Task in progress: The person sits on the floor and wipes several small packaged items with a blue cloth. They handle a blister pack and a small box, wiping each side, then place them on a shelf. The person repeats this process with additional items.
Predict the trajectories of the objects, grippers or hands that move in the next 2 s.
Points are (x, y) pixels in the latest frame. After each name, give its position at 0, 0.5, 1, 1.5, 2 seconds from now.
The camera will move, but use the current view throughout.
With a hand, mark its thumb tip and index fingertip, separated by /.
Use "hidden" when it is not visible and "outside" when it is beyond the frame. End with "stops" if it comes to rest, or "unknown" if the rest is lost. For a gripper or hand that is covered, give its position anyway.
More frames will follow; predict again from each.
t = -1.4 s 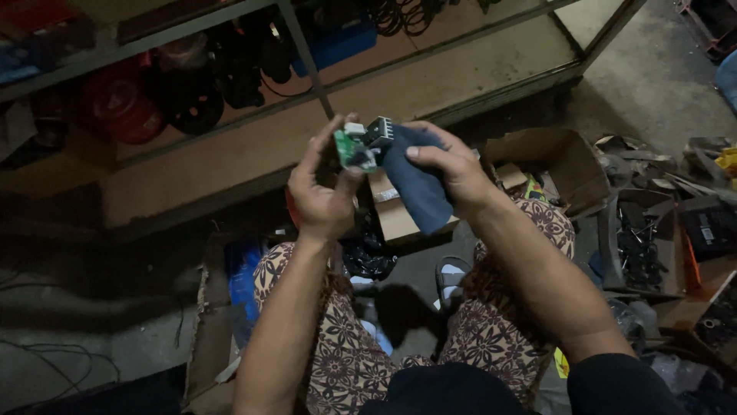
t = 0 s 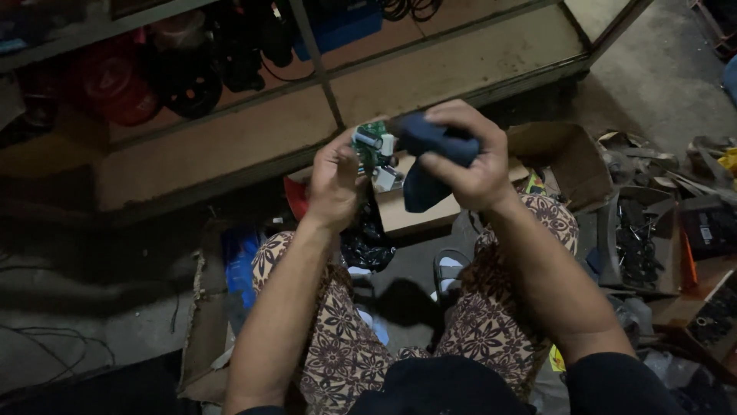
blue cloth: (431, 156) (428, 146) (433, 158) (410, 158) (420, 156)
left hand: (343, 154)/(383, 125) (365, 153)/(392, 135) (363, 157)/(387, 128) (413, 187)/(383, 127) (411, 188)/(378, 125)
right hand: (424, 164)/(426, 122) (420, 156)/(415, 121) (428, 158)/(420, 126) (395, 165)/(402, 132) (408, 164)/(411, 127)

